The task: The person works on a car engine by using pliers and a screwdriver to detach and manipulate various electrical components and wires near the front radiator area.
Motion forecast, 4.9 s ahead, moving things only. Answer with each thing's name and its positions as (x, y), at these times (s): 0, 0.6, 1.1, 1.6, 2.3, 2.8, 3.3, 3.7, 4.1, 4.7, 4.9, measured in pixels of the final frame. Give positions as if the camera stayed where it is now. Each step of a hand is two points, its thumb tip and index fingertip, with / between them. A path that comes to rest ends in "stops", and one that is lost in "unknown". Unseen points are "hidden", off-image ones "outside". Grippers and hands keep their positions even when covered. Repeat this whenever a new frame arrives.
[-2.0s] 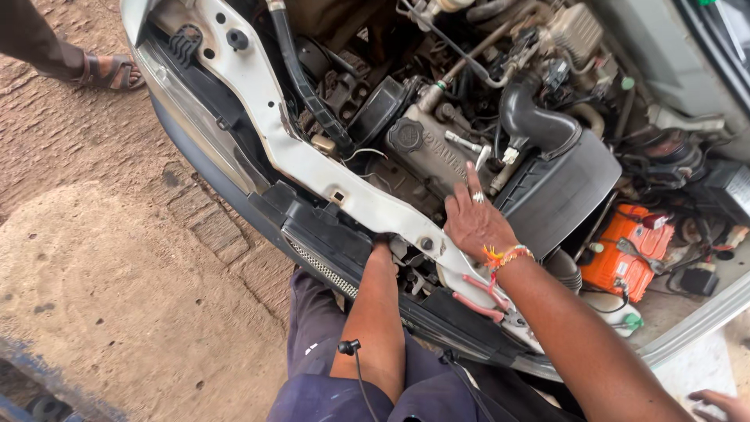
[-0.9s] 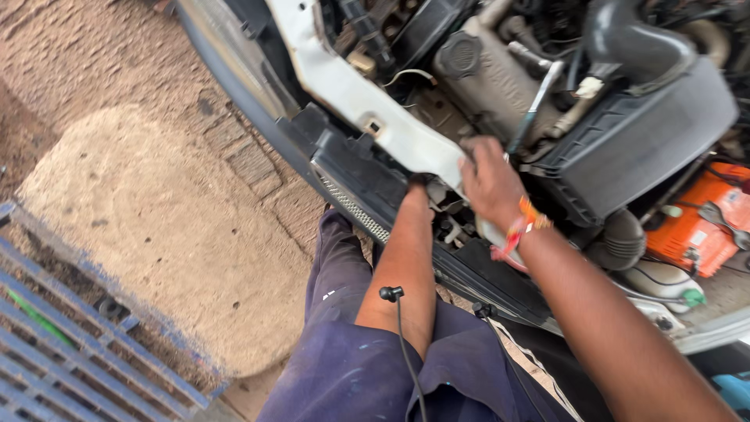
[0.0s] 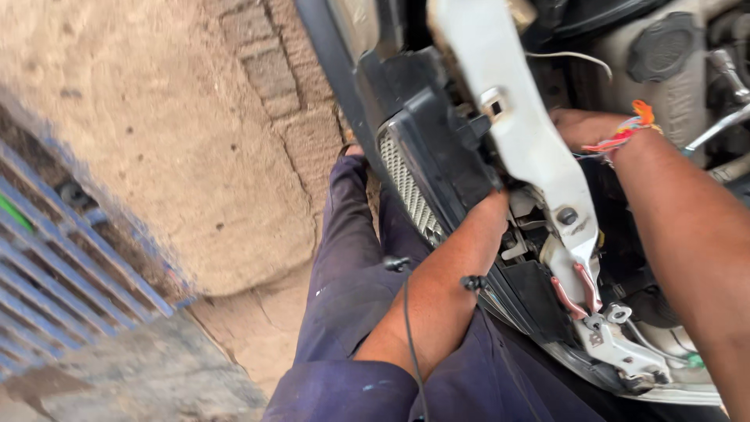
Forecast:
left hand: (497, 167)/(491, 166) (495, 163)/(487, 161) (490, 166)/(480, 163) (491, 166)/(479, 162) (488, 167)/(476, 163) (489, 168)/(476, 163) (486, 168)/(473, 162) (487, 168)/(474, 162) (491, 167)/(478, 158) (480, 165)/(484, 163) (482, 166)/(485, 173)
right hand: (534, 142)/(534, 135) (521, 133)/(511, 130) (525, 151)/(516, 144) (521, 152)/(512, 142) (522, 155)/(512, 140) (519, 149)/(510, 144) (522, 139)/(514, 139) (512, 137)/(507, 133) (512, 139)/(506, 123) (498, 139)/(493, 124) (502, 141)/(498, 127)

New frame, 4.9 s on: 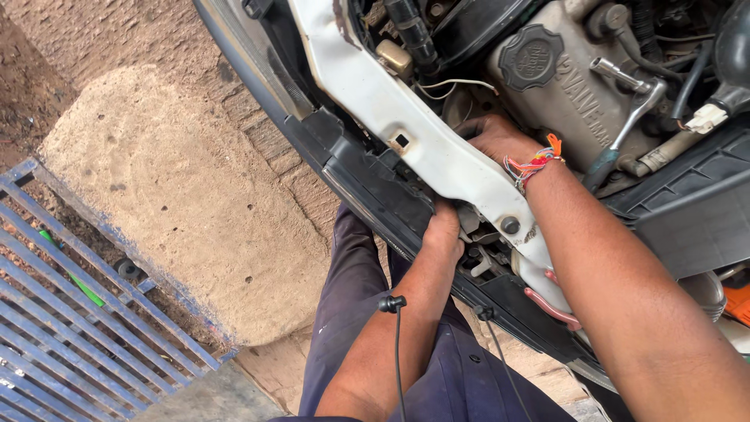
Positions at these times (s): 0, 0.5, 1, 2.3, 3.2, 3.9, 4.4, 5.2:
black car horn: hidden hidden hidden (597, 154) (458, 249) (475, 240) (463, 264) (487, 257)
thin white wire: (459, 81) (459, 81) (459, 81) (459, 81) (459, 81) (459, 81) (492, 199) (574, 227)
left hand: (442, 181)/(458, 185) (429, 181)/(455, 181) (426, 175)/(457, 176) (474, 247)/(480, 238) (436, 225)/(432, 222) (431, 251)/(441, 237) (515, 223)/(511, 198) outside
right hand: (453, 153)/(452, 141) (454, 156)/(459, 150) (455, 168)/(450, 158) (568, 163)/(568, 150) (439, 257)/(451, 240) (459, 228)/(445, 221) (445, 265)/(442, 261) (438, 279)/(438, 265)

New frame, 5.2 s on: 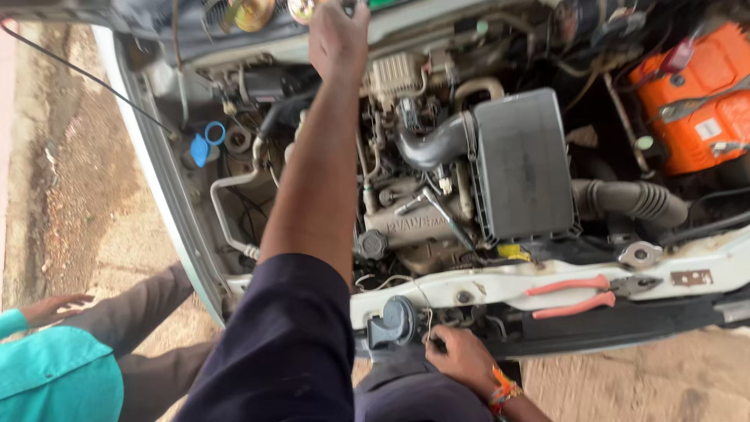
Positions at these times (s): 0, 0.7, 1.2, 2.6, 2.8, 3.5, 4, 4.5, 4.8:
red-handled pliers: (592, 294) (592, 294) (592, 294) (592, 294) (592, 294) (529, 337) (448, 348) (475, 323) (472, 318)
black car horn: (395, 321) (372, 333) (358, 372) (409, 352) (400, 380) stops
left hand: (361, 9)/(349, 16) (411, 310)/(398, 305) (376, 310)/(380, 300) (393, 314)/(397, 295) (392, 296)/(388, 288) (398, 282)/(401, 285) (411, 276)/(412, 278) stops
right hand: (431, 349)/(431, 341) (414, 338)/(421, 328) (421, 324)/(422, 323) (428, 305)/(432, 301) (455, 275)/(478, 258) (533, 332)/(502, 338) (453, 372)/(427, 351) (481, 365)/(492, 348) (480, 366)/(484, 350)

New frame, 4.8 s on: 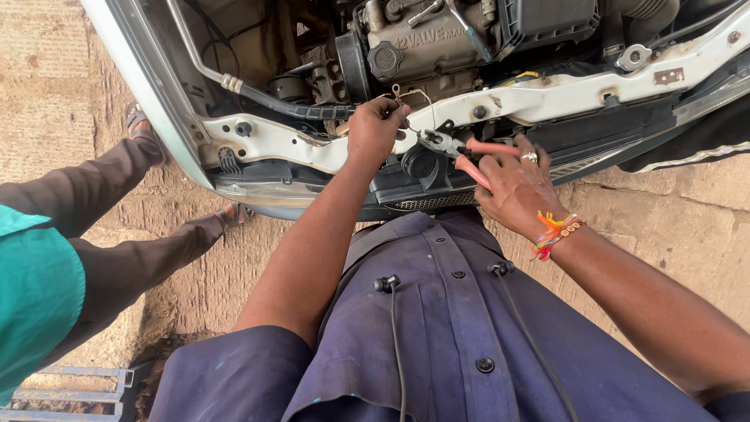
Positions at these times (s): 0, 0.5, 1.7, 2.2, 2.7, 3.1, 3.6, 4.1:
red-handled pliers: (466, 154) (440, 142) (427, 112) (492, 86) (552, 73) (563, 75) (568, 73) (587, 72)
short wire with ring terminal: (397, 96) (400, 97) (351, 133) (394, 35) (442, 17) (479, 7) outside outside
left hand: (406, 108)/(404, 114) (410, 110)/(404, 114) (353, 132)/(363, 127) (419, 30)/(423, 24) (471, 11)/(476, 3) (510, 29)/outside outside outside
right hand: (480, 188)/(486, 171) (458, 176)/(460, 160) (450, 132)/(450, 116) (520, 128)/(495, 80) (551, 140)/(539, 105) (559, 135)/(551, 136) (563, 142)/(557, 133) (580, 140)/(573, 127)

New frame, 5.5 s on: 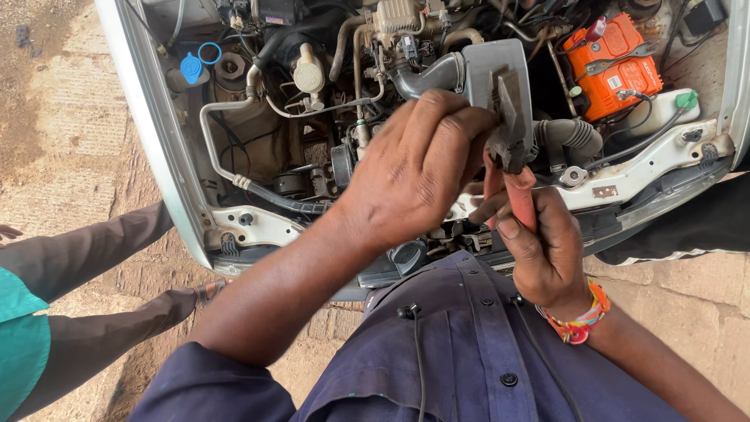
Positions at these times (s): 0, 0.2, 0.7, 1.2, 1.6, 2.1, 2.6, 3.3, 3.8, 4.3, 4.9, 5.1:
red-handled pliers: (511, 170) (512, 171) (546, 168) (529, 155) (510, 150) (473, 183) (476, 164) (552, 159) (576, 220) (599, 240) (558, 241) (549, 234)
short wire with ring terminal: (497, 117) hidden hidden hidden hidden hidden hidden (462, 60) (287, 186) (234, 224) (235, 200) (260, 211)
left hand: (479, 154)/(479, 113) (467, 148)/(480, 109) (504, 147)/(505, 155) (491, 127)/(500, 94) (475, 109)/(478, 80) (438, 123)/(436, 126) (443, 68)/(466, 92) (431, 56)/(442, 94) (371, 116)/(378, 129) (256, 226)/(256, 225) (256, 219)/(241, 212) (286, 218)/(269, 210)
right hand: (509, 218)/(505, 209) (513, 221)/(504, 206) (532, 187)/(555, 182) (520, 207)/(524, 191) (507, 204)/(509, 200) (468, 212)/(455, 184) (463, 161)/(456, 164) (641, 93)/(584, 148) (600, 188)/(574, 199) (607, 224)/(584, 240) (558, 236)/(546, 232) (550, 237)/(536, 228)

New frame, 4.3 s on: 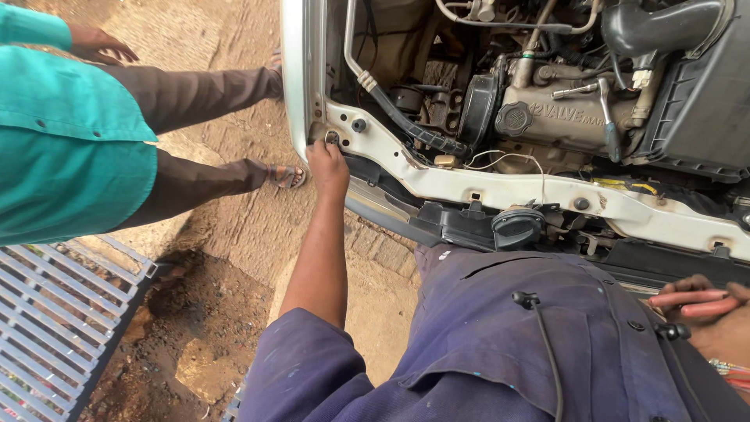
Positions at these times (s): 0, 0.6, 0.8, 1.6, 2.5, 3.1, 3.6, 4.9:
red-handled pliers: (697, 304) (667, 291) (660, 279) (594, 251) (577, 258) (570, 257) (557, 257) (662, 357)
black car horn: (517, 227) (517, 227) (517, 227) (535, 230) (515, 237) (519, 242) (517, 243) (579, 336)
short wire with ring terminal: (322, 131) (339, 106) (373, 131) (373, 131) (373, 131) (373, 131) (373, 131) hidden
left hand: (329, 140)/(328, 139) (335, 133)/(322, 119) (370, 145)/(358, 130) (538, 243)/(528, 204) (528, 256)/(514, 213) (529, 265)/(512, 211) (524, 266)/(512, 214) (585, 231)/(604, 215)
right hand: (719, 292)/(678, 297) (670, 286)/(655, 275) (663, 284)/(645, 266) (607, 273)/(588, 245) (587, 287)/(578, 243) (578, 285)/(563, 249) (562, 289)/(566, 278) (625, 359)/(638, 357)

